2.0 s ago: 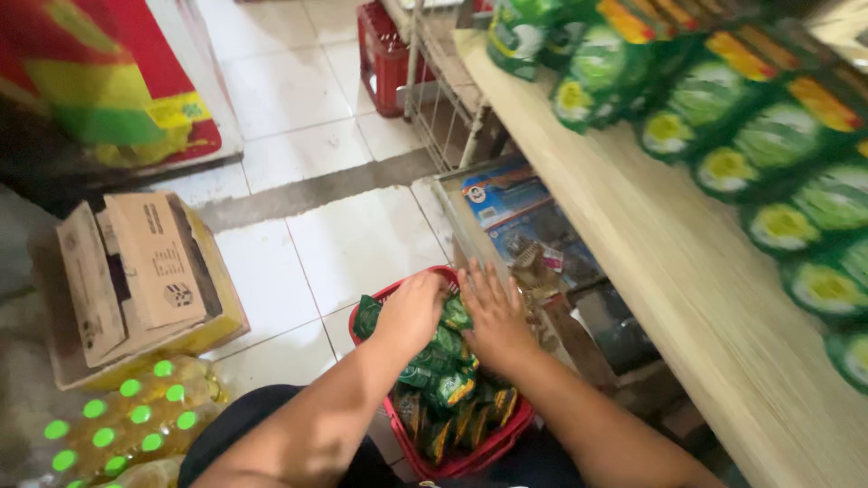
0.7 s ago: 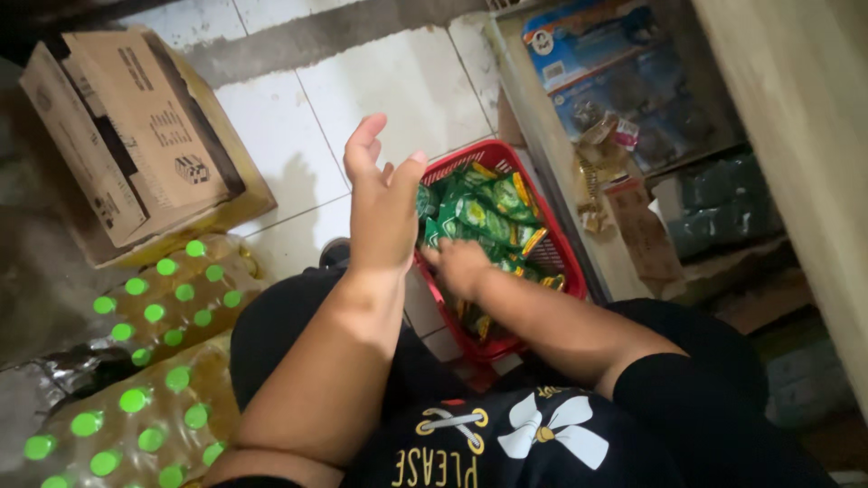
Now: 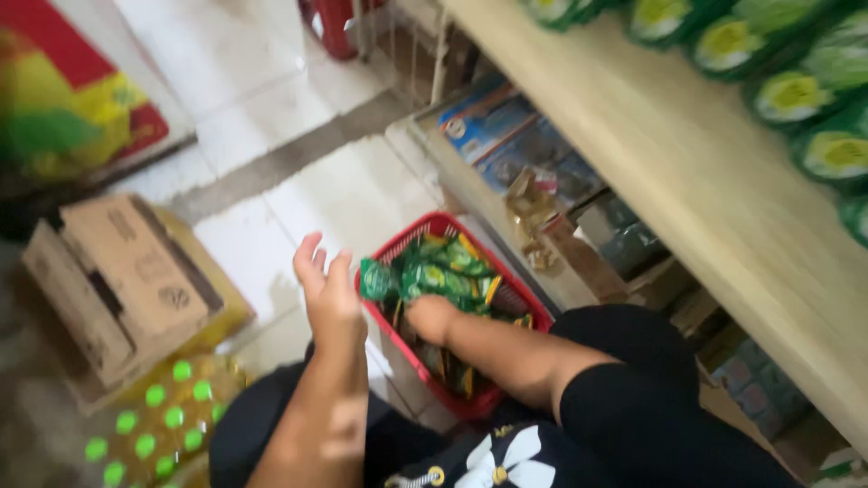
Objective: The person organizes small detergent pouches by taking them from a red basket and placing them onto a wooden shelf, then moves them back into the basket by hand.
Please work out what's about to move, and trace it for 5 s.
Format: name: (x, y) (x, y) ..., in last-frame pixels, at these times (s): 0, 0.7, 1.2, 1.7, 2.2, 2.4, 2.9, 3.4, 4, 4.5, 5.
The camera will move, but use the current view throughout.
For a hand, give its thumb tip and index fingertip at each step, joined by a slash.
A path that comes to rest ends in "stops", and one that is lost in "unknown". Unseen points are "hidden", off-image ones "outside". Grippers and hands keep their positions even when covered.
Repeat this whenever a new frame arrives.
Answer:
small green Sunlight pouch: (437, 285) (467, 232) (490, 227) (505, 244) (674, 98) (704, 45) (690, 36) hidden hidden outside outside
small green Sunlight pouch: hidden hidden hidden hidden hidden hidden hidden hidden (448, 266) (448, 292) (420, 252)
left hand: (343, 257)/(314, 237) (437, 267)/(441, 258) (439, 266)/(438, 264) (453, 273)/(445, 249) (445, 270)/(449, 244) (435, 273)/(440, 250) (421, 275)/(426, 256) (325, 235)/(326, 229) (333, 228)/(327, 216) (426, 243)/(454, 238) (436, 288)/(419, 248)
right hand: (412, 323)/(412, 320) (507, 234)/(505, 220) (549, 227)/(547, 212) (546, 236)/(544, 230) (718, 65)/(732, 51) (749, 6)/outside outside (487, 235)/(486, 212) (472, 270)/(465, 266) (476, 254)/(469, 248) (509, 248)/(506, 223)

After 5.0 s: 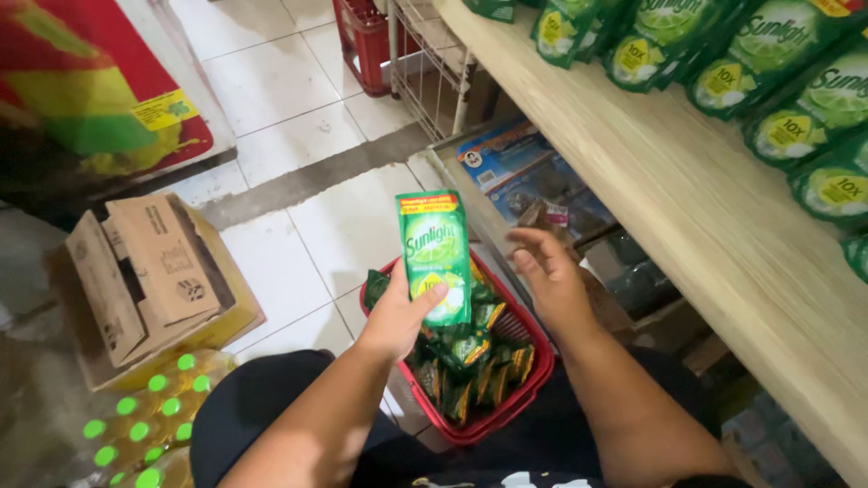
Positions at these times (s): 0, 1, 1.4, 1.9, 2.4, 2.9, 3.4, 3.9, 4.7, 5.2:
small green Sunlight pouch: (435, 258) (591, 237) (761, 113) (789, 79) stops
small green Sunlight pouch: hidden hidden hidden hidden (457, 299) (460, 297) (477, 207) (555, 245) (847, 145) (857, 136)
left hand: (448, 291)/(434, 256) (485, 318)/(477, 270) (459, 310)/(455, 272) (445, 291)/(440, 257) (375, 245)/(362, 229) (362, 247)/(345, 233) (418, 250)/(407, 229) (500, 294)/(486, 244) (461, 289)/(448, 248) (454, 252)/(440, 222)
right hand: (517, 257)/(514, 235) (644, 229)/(626, 241) (820, 104)/(792, 122) (819, 136)/outside (488, 302)/(485, 284) (468, 333)/(463, 316) (518, 254)/(505, 236) (582, 238)/(569, 233) outside (672, 262)/(702, 220)

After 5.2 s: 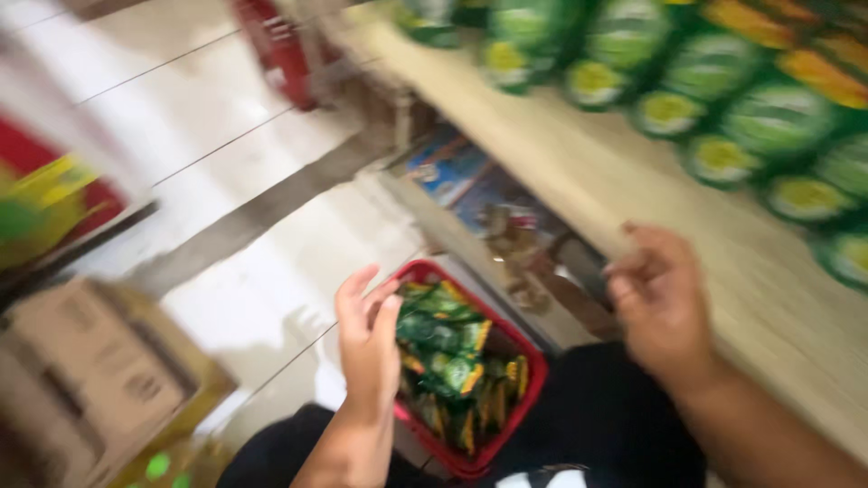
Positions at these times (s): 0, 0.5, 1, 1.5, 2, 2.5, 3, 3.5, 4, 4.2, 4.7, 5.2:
small green Sunlight pouch: hidden hidden (428, 307) (426, 279) (461, 324) (763, 202) (846, 180) hidden hidden hidden hidden (824, 140)
small green Sunlight pouch: hidden hidden hidden hidden hidden hidden hidden hidden (434, 312) (439, 306) (483, 335) (662, 328)
left hand: (392, 301)/(372, 270) (295, 299)/(273, 276) (297, 301)/(275, 281) (342, 286)/(327, 271) (452, 328)/(448, 314) (429, 323)/(427, 298) (428, 329)/(424, 300) (377, 301)/(361, 279) (360, 310)/(343, 289) (365, 311)/(352, 292) (416, 309)/(463, 305) (577, 405)/(554, 336)
right hand: (612, 283)/(633, 236) (450, 347)/(441, 325) (443, 344)/(428, 332) (443, 277)/(444, 269) (497, 321)/(493, 304) outside/(846, 220) outside (600, 275)/(616, 244) (449, 328)/(440, 313) (454, 308)/(446, 300) (538, 376)/(526, 366) (668, 339)/(658, 333)

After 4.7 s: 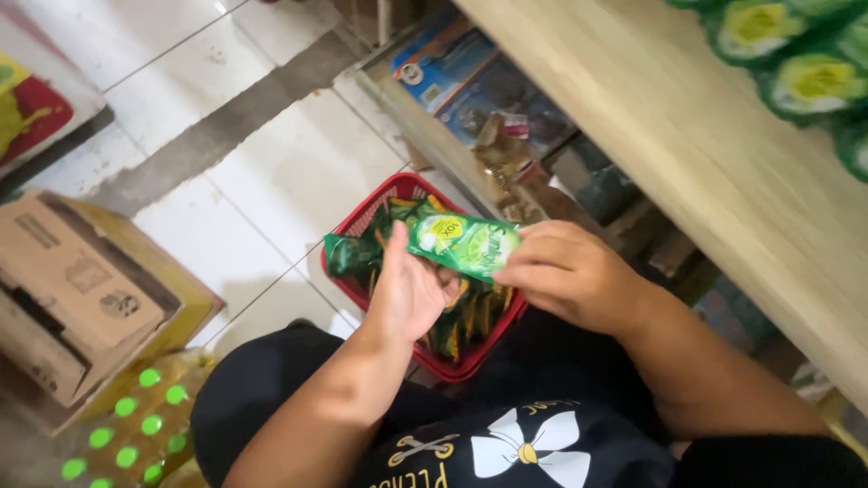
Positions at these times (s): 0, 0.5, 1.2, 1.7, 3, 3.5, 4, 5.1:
red plastic basket: (427, 278) (427, 278) (427, 278) (427, 278) (392, 245) (404, 249) (415, 340) (394, 358)
small green Sunlight pouch: (464, 245) (650, 244) outside outside hidden hidden hidden hidden
left hand: (396, 220)/(446, 221) (554, 319)/(537, 250) (523, 310)/(515, 252) (452, 274)/(422, 216) outside (340, 362)/(324, 346) (300, 279)/(284, 268) (334, 281)/(307, 282)
right hand: (518, 286)/(506, 274) (653, 256)/(644, 251) outside (591, 205)/(623, 164) (433, 362)/(409, 333) (431, 385)/(422, 344) (441, 447)/(430, 438) (414, 362)/(405, 349)

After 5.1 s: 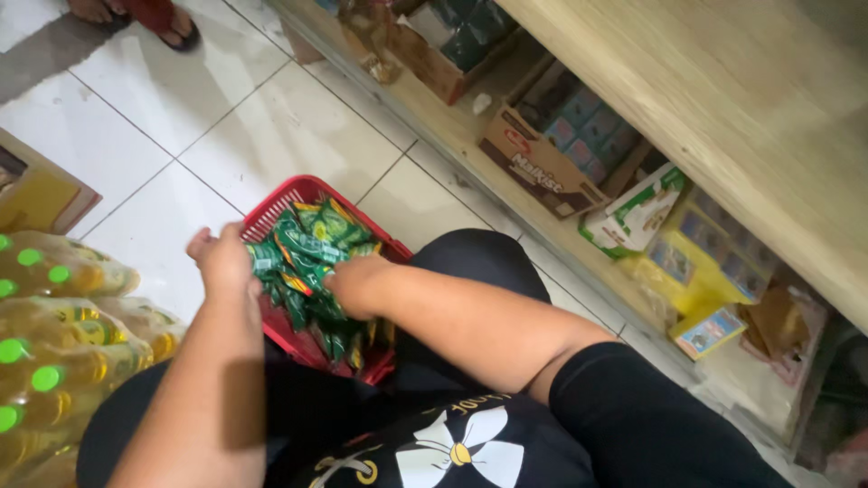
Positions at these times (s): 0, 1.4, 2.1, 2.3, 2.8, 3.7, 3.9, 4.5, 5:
small green Sunlight pouch: hidden hidden (183, 262) (179, 247) (230, 266) (229, 269) (252, 256) (339, 202) outside
left hand: (240, 222)/(206, 228) (127, 250)/(89, 262) (152, 279)/(146, 247) (150, 284)/(145, 248) (213, 284)/(206, 275) (219, 271)/(214, 259) (222, 257)/(221, 248) (278, 235)/(266, 197) (285, 273)/(272, 234)
right hand: (347, 297)/(336, 286) (224, 304)/(223, 295) (190, 237)/(168, 227) (191, 222)/(172, 215) (256, 245)/(247, 238) (317, 249)/(307, 231) (276, 261)/(244, 226) (367, 210)/(366, 208) (786, 22)/(764, 26)

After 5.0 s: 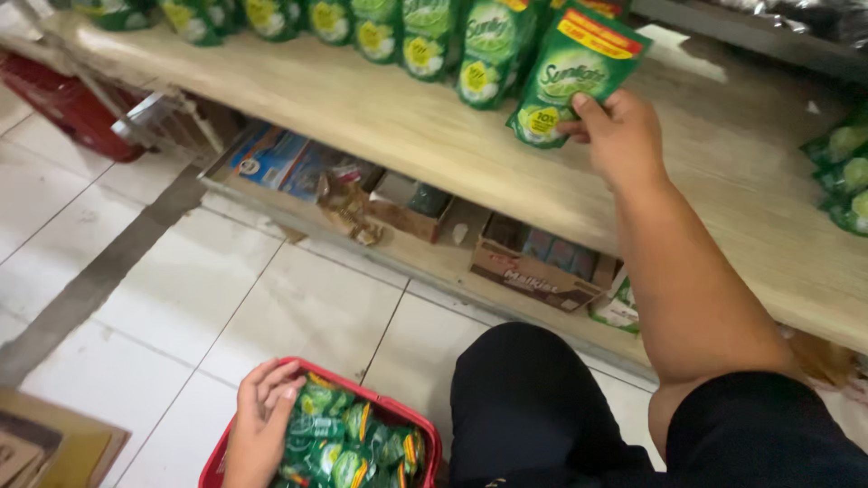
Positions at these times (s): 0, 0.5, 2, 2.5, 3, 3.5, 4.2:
red plastic basket: (325, 436) (325, 436) (328, 390) (339, 374) (346, 329) stops
small green Sunlight pouch: (570, 79) (591, 56) hidden hidden hidden hidden (441, 85)
small green Sunlight pouch: hidden hidden (342, 386) (342, 386) (342, 386) (350, 330) (342, 288)
left hand: (289, 392)/(276, 363) (319, 372)/(303, 350) (294, 409)/(263, 454) (301, 379)/(274, 416) (201, 342)/(199, 340) (174, 324)/(178, 320) (362, 271)/(390, 258)
right hand: (578, 96)/(571, 101) (599, 84)/(587, 96) (370, 347)/(372, 310) (390, 346)/(404, 338) (377, 310)/(369, 301) (372, 311)/(368, 314) (388, 255)/(371, 255)

